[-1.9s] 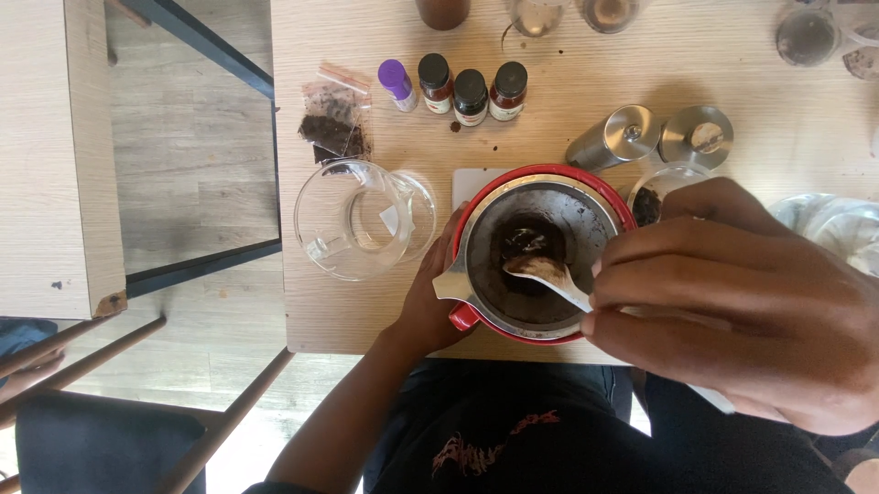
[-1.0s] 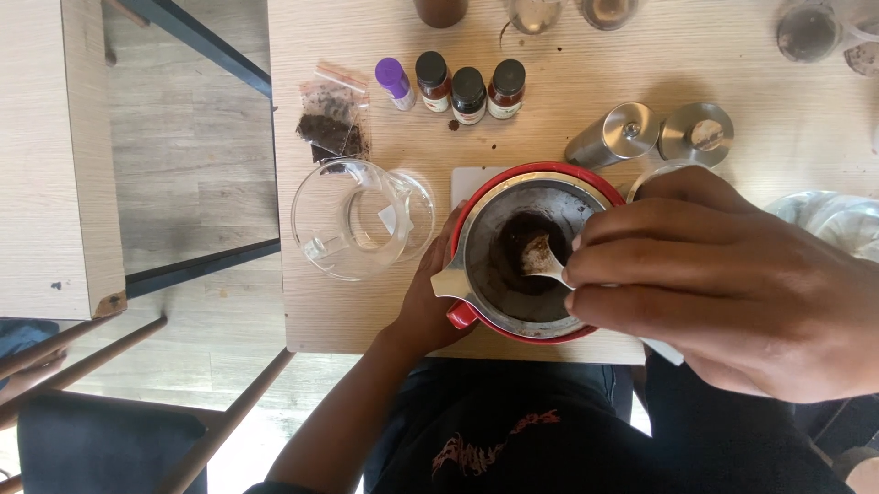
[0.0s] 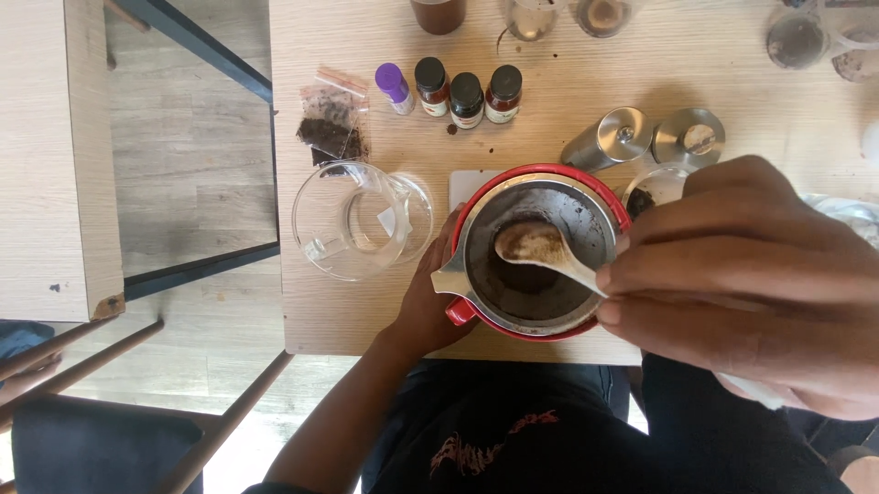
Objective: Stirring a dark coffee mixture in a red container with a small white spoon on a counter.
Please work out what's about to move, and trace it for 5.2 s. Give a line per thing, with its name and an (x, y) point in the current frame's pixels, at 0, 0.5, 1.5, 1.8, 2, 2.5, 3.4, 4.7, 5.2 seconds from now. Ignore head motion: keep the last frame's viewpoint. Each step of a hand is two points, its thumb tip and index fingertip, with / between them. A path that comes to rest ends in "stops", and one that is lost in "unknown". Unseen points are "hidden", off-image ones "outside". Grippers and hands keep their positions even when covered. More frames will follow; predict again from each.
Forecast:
small white spoon: (567, 262) (569, 244) (562, 257) (558, 259) (554, 259) (555, 264) (564, 270) (566, 282) (581, 298)
right hand: (633, 335)/(603, 317) (657, 311)/(608, 293) (621, 334)/(596, 304) (641, 315)/(596, 307) (645, 316)/(596, 306) (655, 328)/(594, 315) (636, 335)/(602, 317) (624, 338)/(601, 313) (634, 352)/(614, 333)

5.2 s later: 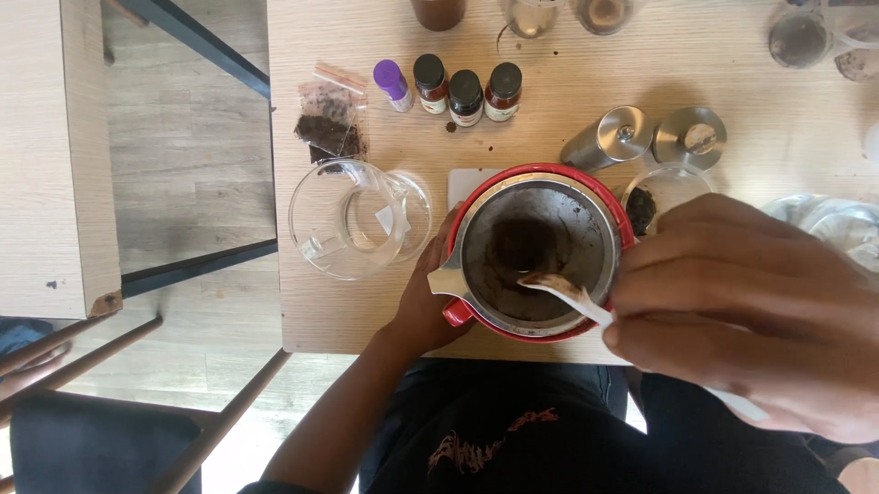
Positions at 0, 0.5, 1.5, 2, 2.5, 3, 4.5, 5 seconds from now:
small white spoon: (580, 301) (563, 269) (562, 279) (567, 256) (557, 285) (554, 259) (563, 261) (558, 274)
left hand: (495, 295)/(469, 224) (494, 296)/(467, 224) (497, 296)/(467, 221) (498, 298)/(470, 225) (494, 293)/(468, 226) (499, 299)/(483, 239) (496, 290)/(462, 218) (499, 294)/(463, 217)
right hand: (634, 356)/(613, 336) (607, 314)/(599, 300) (606, 326)/(602, 308) (646, 330)/(608, 303) (614, 343)/(593, 325) (616, 307)/(580, 298) (631, 324)/(595, 304) (610, 314)/(589, 302)

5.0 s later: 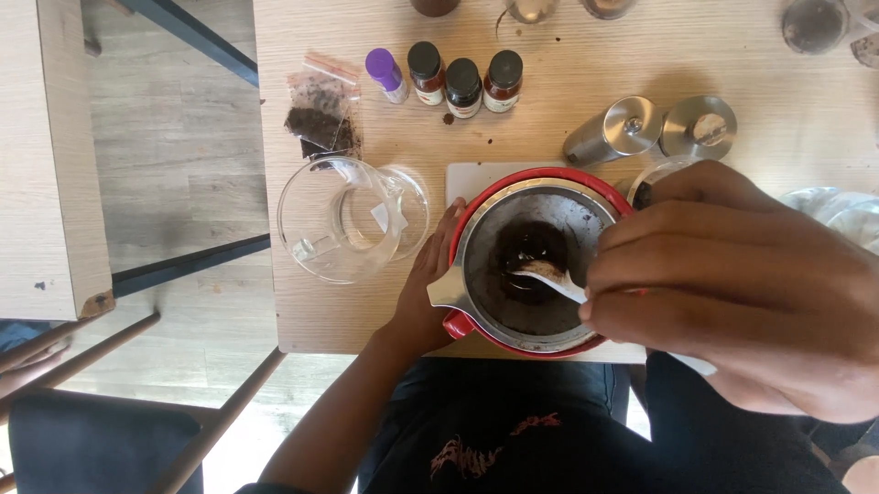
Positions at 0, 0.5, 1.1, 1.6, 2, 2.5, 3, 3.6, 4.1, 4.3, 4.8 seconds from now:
small white spoon: (564, 285) (572, 301) (581, 268) (571, 294) (597, 323) (581, 286) (582, 291) (592, 262) (610, 265) (578, 282) (563, 294)
right hand: (623, 331)/(599, 316) (605, 364)/(608, 339) (639, 342)/(635, 323) (614, 340)/(607, 314) (656, 388)/(648, 363) (643, 349)/(610, 323) (618, 338)/(621, 339) (622, 322)/(617, 324) (650, 350)/(624, 330) (670, 343)/(619, 332) (630, 362)/(600, 340)

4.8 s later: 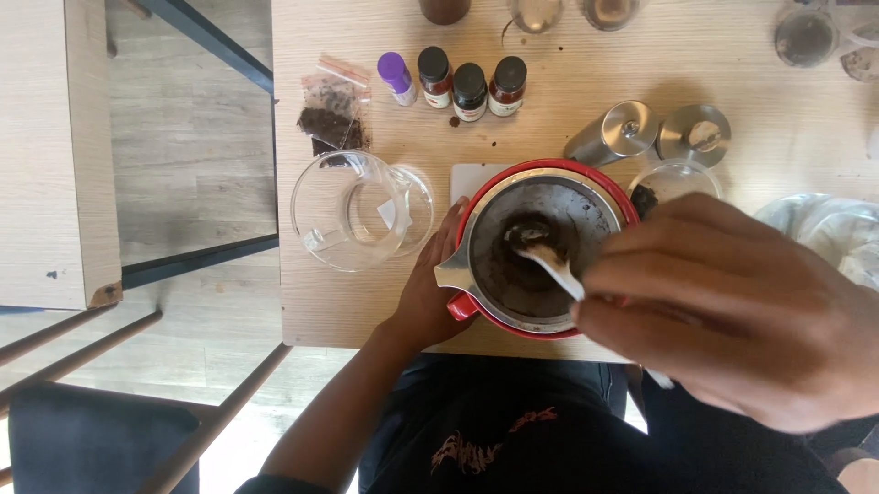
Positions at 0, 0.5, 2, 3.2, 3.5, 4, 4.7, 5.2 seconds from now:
small white spoon: (560, 273) (561, 252) (556, 260) (574, 255) (571, 248) (559, 280) (565, 255) (558, 273)
right hand: (620, 334)/(594, 316) (610, 323)/(596, 298) (593, 295)/(594, 289) (609, 348)/(611, 321) (601, 348)/(606, 308) (634, 348)/(611, 333) (656, 327)/(615, 311) (639, 315)/(611, 325)

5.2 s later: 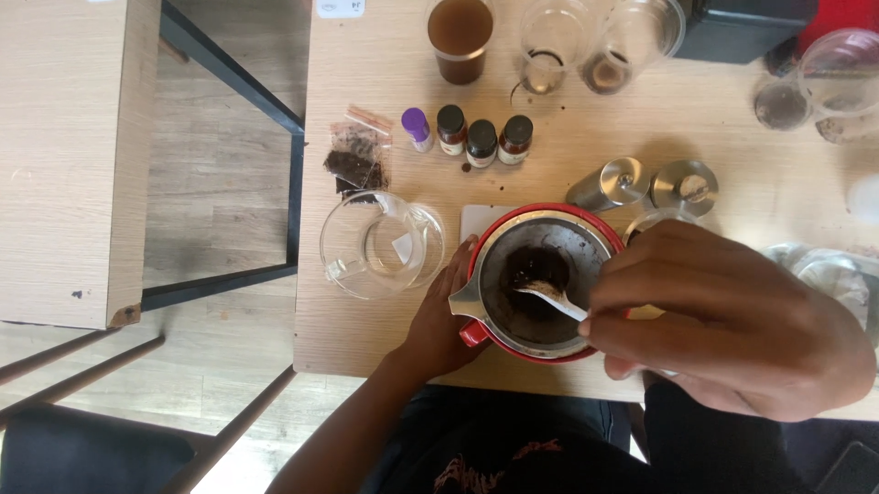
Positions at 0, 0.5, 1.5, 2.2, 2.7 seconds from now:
small white spoon: (562, 303) (561, 284) (563, 286) (573, 274) (576, 276)
right hand: (630, 340)/(608, 350) (623, 334)/(593, 333) (590, 356)/(603, 336) (608, 345)/(607, 326) (643, 340)/(618, 327)

